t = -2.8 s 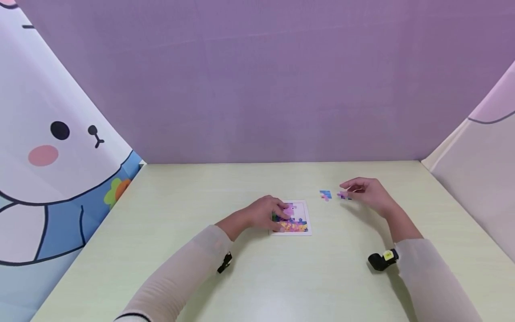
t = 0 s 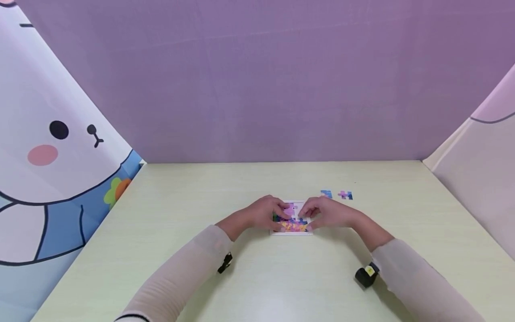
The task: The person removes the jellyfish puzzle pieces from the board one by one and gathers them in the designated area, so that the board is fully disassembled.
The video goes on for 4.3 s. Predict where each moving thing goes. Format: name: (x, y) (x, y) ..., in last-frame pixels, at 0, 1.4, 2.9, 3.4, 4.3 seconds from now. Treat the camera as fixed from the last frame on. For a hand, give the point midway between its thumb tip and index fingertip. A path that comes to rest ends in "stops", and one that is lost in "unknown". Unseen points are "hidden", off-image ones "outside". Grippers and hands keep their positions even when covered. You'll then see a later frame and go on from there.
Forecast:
orange, pink and blue corner puzzle piece: (303, 226) (304, 224) (333, 215) (348, 211) (367, 201)
right hand: (302, 224) (304, 223) (335, 215) (350, 210) (370, 200)

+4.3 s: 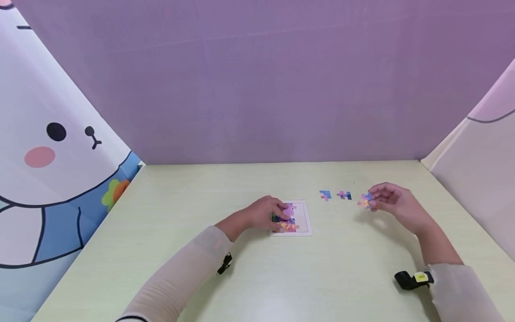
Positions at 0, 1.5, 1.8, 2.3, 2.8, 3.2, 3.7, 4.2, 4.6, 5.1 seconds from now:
right hand: (368, 199) (365, 193) (364, 192) (365, 193) (368, 191) (366, 191) (353, 190) (339, 192) (327, 193) (312, 195)

